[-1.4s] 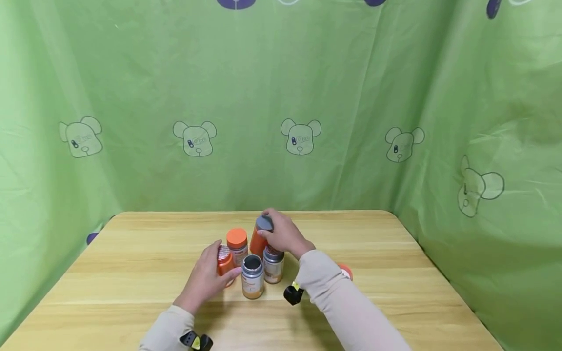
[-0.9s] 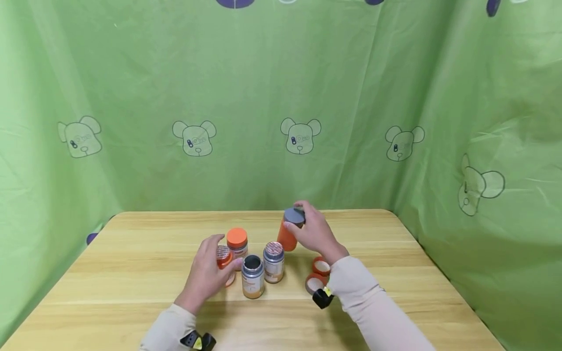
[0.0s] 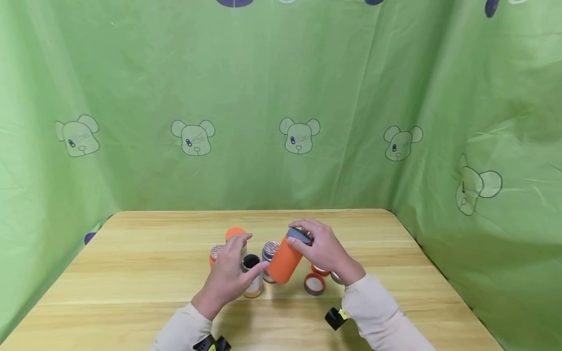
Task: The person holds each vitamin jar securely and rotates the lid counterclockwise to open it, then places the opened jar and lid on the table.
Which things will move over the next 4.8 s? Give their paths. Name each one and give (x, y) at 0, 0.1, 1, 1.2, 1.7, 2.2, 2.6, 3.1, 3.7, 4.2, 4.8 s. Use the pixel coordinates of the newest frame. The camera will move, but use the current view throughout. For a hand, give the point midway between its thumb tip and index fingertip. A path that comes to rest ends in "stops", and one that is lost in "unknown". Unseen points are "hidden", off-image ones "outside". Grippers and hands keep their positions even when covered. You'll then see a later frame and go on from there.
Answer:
orange vitamin jar: (284, 260) (282, 261) (274, 262) (279, 268) (279, 276) stops
gray jar lid: (299, 236) (296, 238) (288, 246) (291, 250) (292, 258) stops
left hand: (274, 248) (278, 251) (293, 260) (297, 267) (298, 274) stops
right hand: (302, 232) (300, 234) (294, 241) (297, 247) (298, 257) (297, 258) (296, 259) (295, 259) (296, 254) stops

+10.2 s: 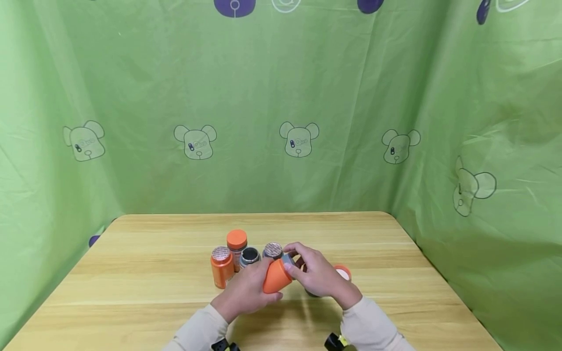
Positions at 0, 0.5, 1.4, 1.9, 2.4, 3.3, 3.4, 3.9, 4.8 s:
gray jar lid: (288, 261) (288, 261) (289, 263) (289, 263) (290, 264) (290, 264) (291, 264) (291, 265) (300, 261)

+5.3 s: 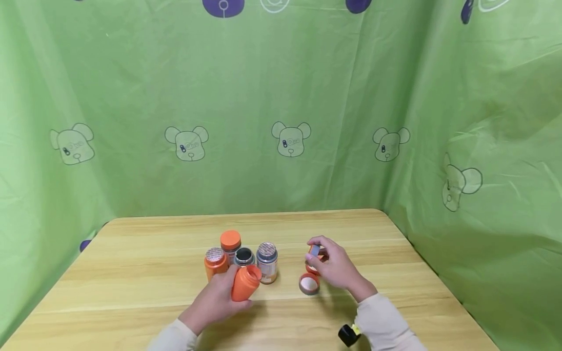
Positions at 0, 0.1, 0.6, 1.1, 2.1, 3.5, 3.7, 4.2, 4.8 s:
orange vitamin jar: (246, 283) (240, 282) (212, 281) (220, 282) (239, 282) stops
gray jar lid: (315, 252) (319, 252) (332, 251) (334, 251) (329, 255) stops
left hand: (264, 285) (258, 285) (236, 285) (244, 282) (257, 280) (232, 225) (239, 231) (244, 239) (245, 238)
right hand: (320, 250) (324, 250) (346, 254) (349, 255) (343, 259) (336, 253) (331, 253) stops

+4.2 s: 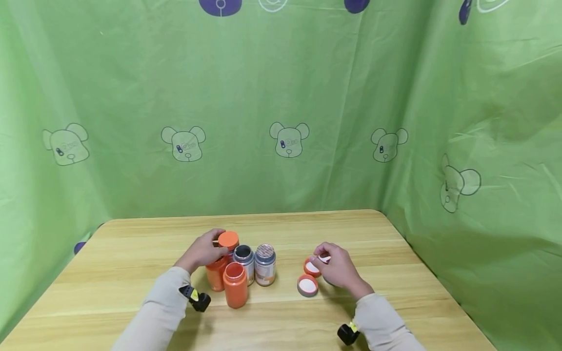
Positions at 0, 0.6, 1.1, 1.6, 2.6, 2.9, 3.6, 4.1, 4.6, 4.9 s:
gray vitamin jar with white label: (228, 254) (226, 251) (214, 239) (193, 236) (216, 238) (241, 253) (266, 266) (275, 281) stops
orange jar lid: (228, 240) (226, 236) (209, 222) (187, 216) (219, 215) (251, 235) (278, 255) (286, 266) stops
left hand: (242, 240) (242, 239) (228, 221) (206, 214) (239, 222) (264, 242) (286, 263) (296, 279) (295, 274) (294, 274)
right hand: (325, 256) (328, 256) (327, 256) (325, 255) (316, 245) (309, 243) (292, 246) (294, 265) (291, 262) (292, 258)

